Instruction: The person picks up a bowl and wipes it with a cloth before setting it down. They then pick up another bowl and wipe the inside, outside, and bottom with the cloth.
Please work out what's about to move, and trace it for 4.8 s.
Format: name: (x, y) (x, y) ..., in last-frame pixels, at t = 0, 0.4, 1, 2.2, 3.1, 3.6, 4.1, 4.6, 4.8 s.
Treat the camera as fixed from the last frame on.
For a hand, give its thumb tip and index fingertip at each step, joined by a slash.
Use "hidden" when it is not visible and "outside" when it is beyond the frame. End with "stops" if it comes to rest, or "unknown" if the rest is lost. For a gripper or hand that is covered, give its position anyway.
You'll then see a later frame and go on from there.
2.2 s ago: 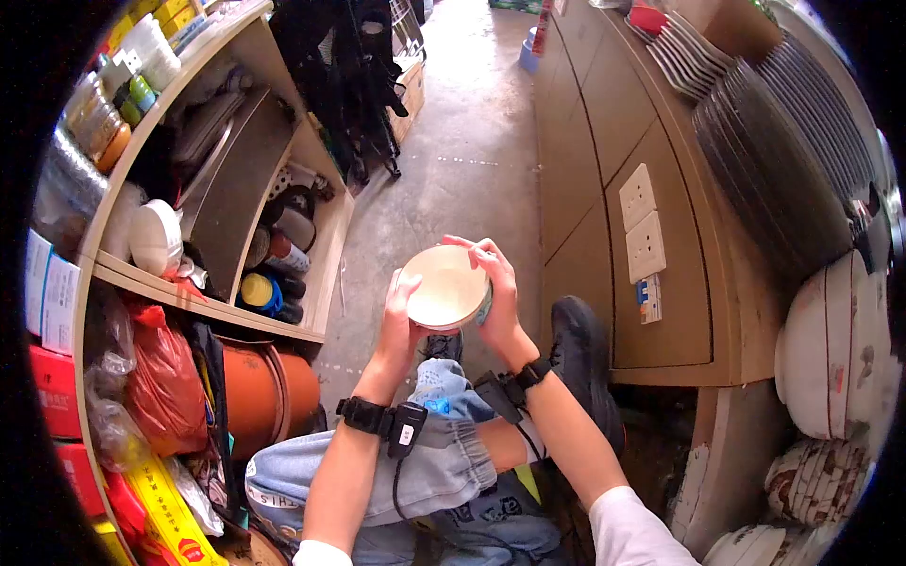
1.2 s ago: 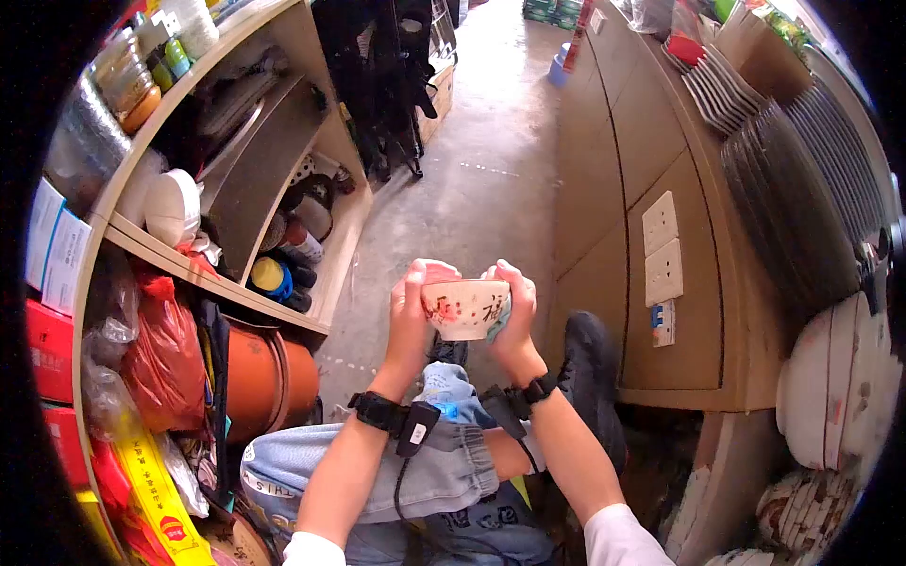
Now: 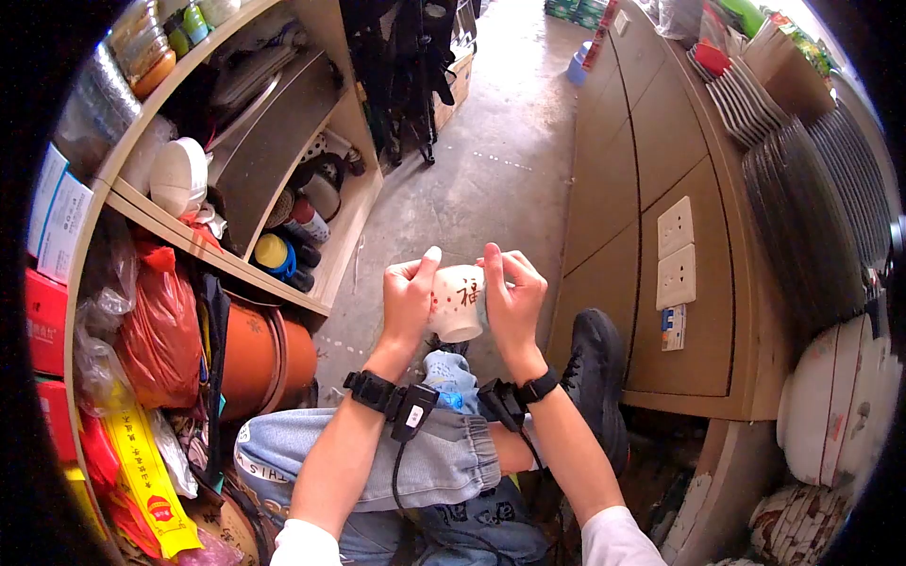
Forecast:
white ceramic bowl with red flower pattern: (456, 300) (447, 299) (447, 292) (477, 291) (481, 272) (472, 277) (475, 262) (471, 269) (473, 270)
left hand: (434, 244)/(442, 286) (420, 240)/(434, 272) (408, 244)/(430, 254) (470, 249)/(457, 274) (435, 235)/(462, 235) (489, 260)/(460, 235) (442, 231)/(466, 233) (461, 241)/(460, 224) (474, 249)/(460, 226)
right hand: (492, 250)/(490, 266) (456, 272)/(461, 258) (478, 269)/(475, 253) (507, 249)/(497, 254) (528, 240)/(507, 262) (499, 245)/(499, 262) (503, 246)/(497, 260) (488, 251)/(489, 270) (502, 245)/(495, 266)

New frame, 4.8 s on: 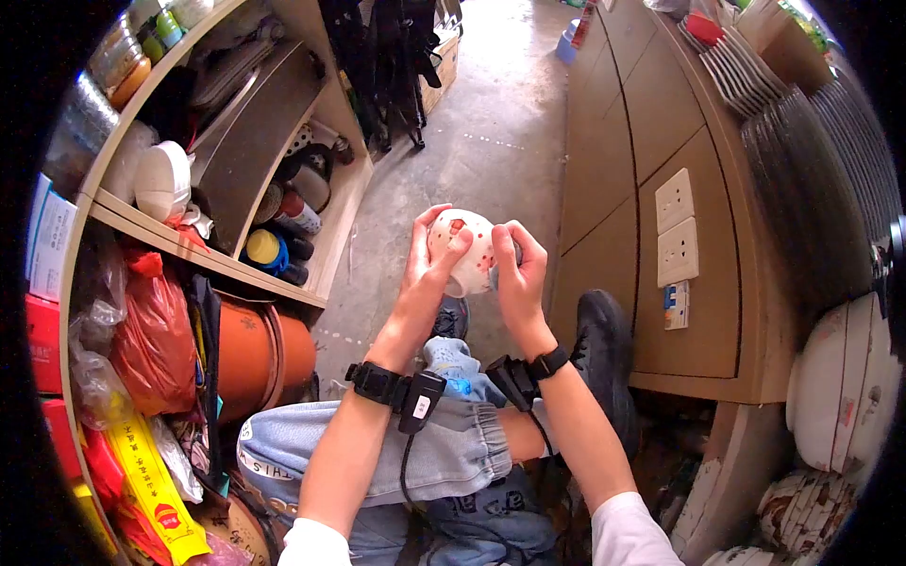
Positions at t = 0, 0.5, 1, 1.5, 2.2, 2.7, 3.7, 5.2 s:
white ceramic bowl with red flower pattern: (463, 252) (459, 248) (442, 241) (443, 242) (436, 237) (441, 239) (442, 233) (445, 226)
light blue-green cloth: (494, 273) (504, 250) (488, 248) (488, 248) (480, 256) (485, 257) (471, 250) (478, 240)
left hand: (462, 229)/(448, 206) (457, 225)/(442, 204) (438, 218)/(422, 200) (433, 218)/(425, 204) (384, 215)/(437, 206) (389, 215)/(427, 204) (399, 209)/(426, 201) (423, 216)/(416, 201)
right hand: (492, 223)/(486, 246) (478, 239)/(500, 217) (472, 253)/(480, 216) (466, 236)/(481, 208) (449, 245)/(472, 214) (455, 241)/(477, 241) (449, 251)/(473, 213) (454, 239)/(479, 197)

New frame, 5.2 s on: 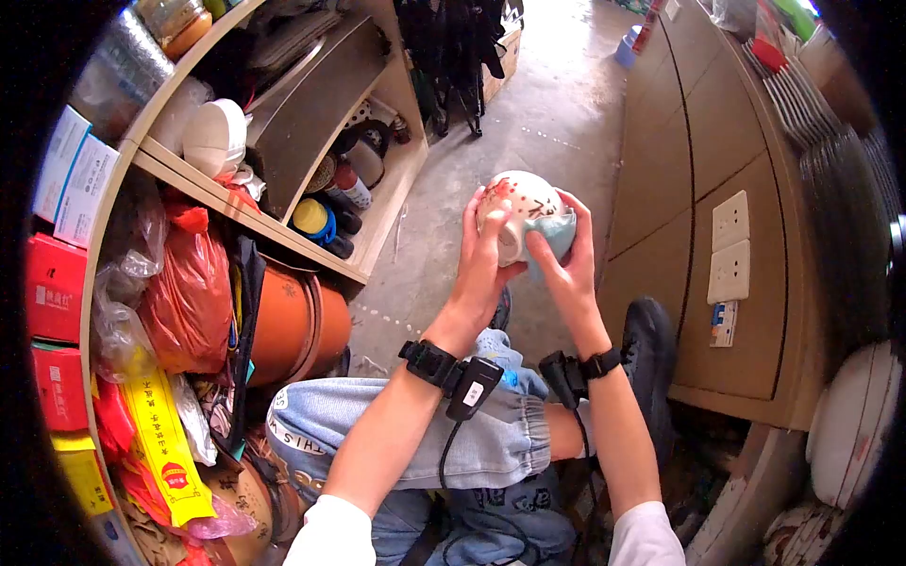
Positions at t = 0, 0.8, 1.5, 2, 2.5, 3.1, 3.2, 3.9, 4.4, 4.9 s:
white ceramic bowl with red flower pattern: (520, 215) (526, 216) (521, 210) (530, 219) (525, 221) (495, 221) (491, 222) (505, 221) (501, 215) (519, 223)
light blue-green cloth: (552, 233) (556, 244) (547, 243) (554, 244) (554, 241) (524, 256) (522, 258) (505, 271) (542, 251) (563, 262)
left hand: (502, 202)/(489, 186) (505, 202)/(494, 185) (486, 197)/(516, 196) (511, 200)/(504, 192) (523, 208)/(499, 193) (456, 202)/(497, 198) (449, 206)/(495, 201) (486, 196)/(480, 194) (453, 191)/(489, 185) (487, 200)/(513, 196)
right hand: (529, 229)/(556, 191) (537, 229)/(556, 199) (519, 236)/(539, 207) (531, 230)/(545, 223) (534, 229)/(542, 218) (502, 265)/(511, 229) (499, 266)/(506, 232) (507, 278)/(494, 244) (509, 261)/(525, 194) (584, 209)/(549, 190)

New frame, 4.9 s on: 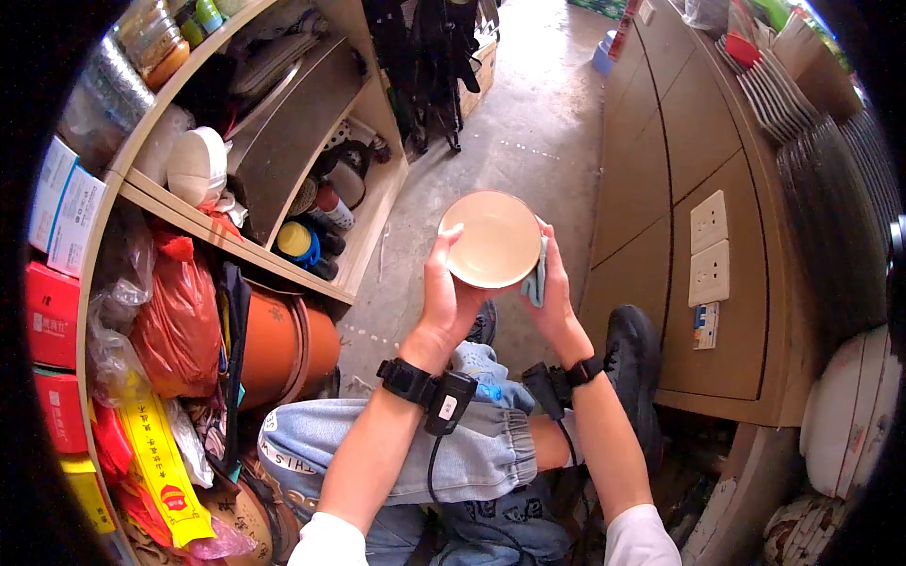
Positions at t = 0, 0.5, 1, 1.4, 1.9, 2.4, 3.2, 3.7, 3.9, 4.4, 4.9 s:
white ceramic bowl with red flower pattern: (490, 241) (513, 255) (526, 268) (531, 284) (535, 292) (530, 277) (531, 281) (512, 261) (505, 255) (492, 245) (500, 254)
light blue-green cloth: (537, 276) (564, 273) (580, 284) (589, 275) (583, 256) (554, 227) (556, 228) (549, 225) (544, 224) (538, 242) (550, 242)
left hand: (456, 220)/(484, 214) (484, 230)/(503, 227) (487, 219)/(528, 229) (501, 232)/(542, 247) (506, 239)/(544, 252) (498, 227)/(533, 233) (500, 230)/(536, 234) (470, 220)/(506, 220) (461, 217)/(496, 216) (436, 218)/(466, 211) (479, 237)/(475, 230)
right hand: (554, 223)/(520, 206) (581, 222)/(545, 199) (581, 229)/(543, 204) (588, 229)/(541, 203) (599, 216)/(551, 217) (574, 213)/(523, 212) (557, 243)/(531, 210) (543, 244)/(527, 209) (537, 247)/(523, 211) (507, 259)/(517, 213) (533, 250)/(531, 212)

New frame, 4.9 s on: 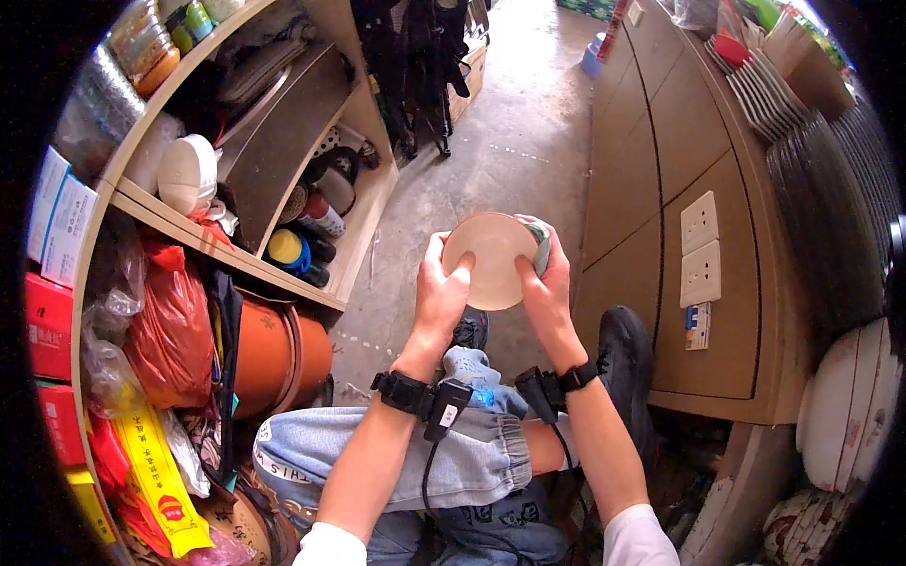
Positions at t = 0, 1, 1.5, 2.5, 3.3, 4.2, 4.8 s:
white ceramic bowl with red flower pattern: (490, 260) (500, 271) (494, 280) (489, 259) stops
light blue-green cloth: (539, 248) (545, 246) (535, 250) (528, 256) (514, 245) (501, 272) (561, 240)
left hand: (469, 244)/(464, 236) (472, 246)/(474, 234) (467, 259)/(459, 251) (475, 241)/(458, 230) (470, 237)/(455, 231) (495, 248)/(469, 235) (471, 234)/(460, 229)
right hand: (523, 256)/(521, 218) (523, 260)/(523, 217) (525, 262)/(516, 224) (541, 231)/(542, 228) (528, 239)/(533, 222) (490, 277)/(501, 234) (580, 226)/(546, 208)

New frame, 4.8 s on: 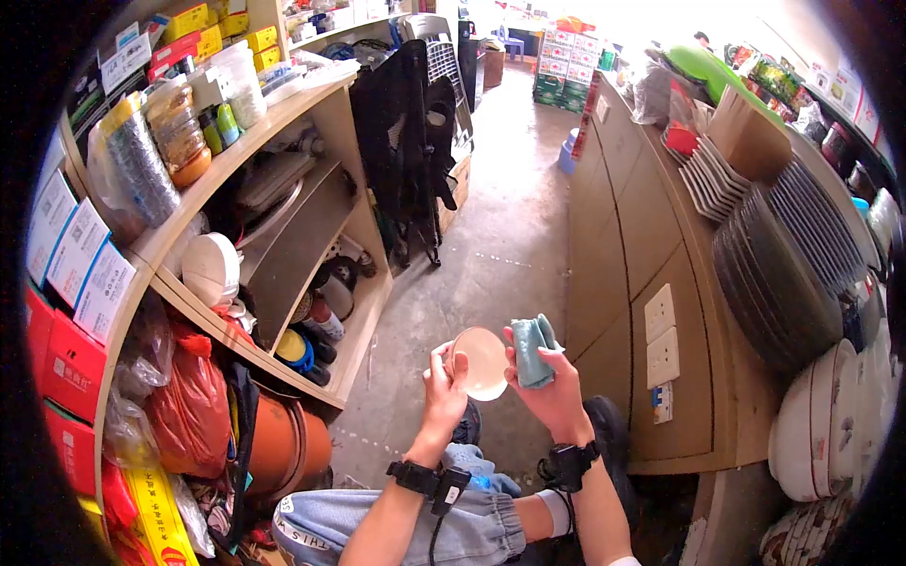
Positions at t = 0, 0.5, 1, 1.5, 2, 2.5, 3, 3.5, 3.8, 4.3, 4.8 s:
light blue-green cloth: (534, 351) (521, 349) (484, 363) (489, 380) (508, 348) (485, 379) (524, 338) (490, 362) (482, 383) (520, 344) (480, 374)
right hand: (548, 339)/(521, 326) (531, 343)/(523, 343) (493, 373)/(493, 355) (485, 384)/(484, 369) (521, 361)/(515, 335) (484, 384)/(478, 365) (533, 352)/(532, 327) (489, 376)/(476, 350) (481, 388)/(481, 380) (524, 354)/(523, 339) (481, 382)/(474, 362)

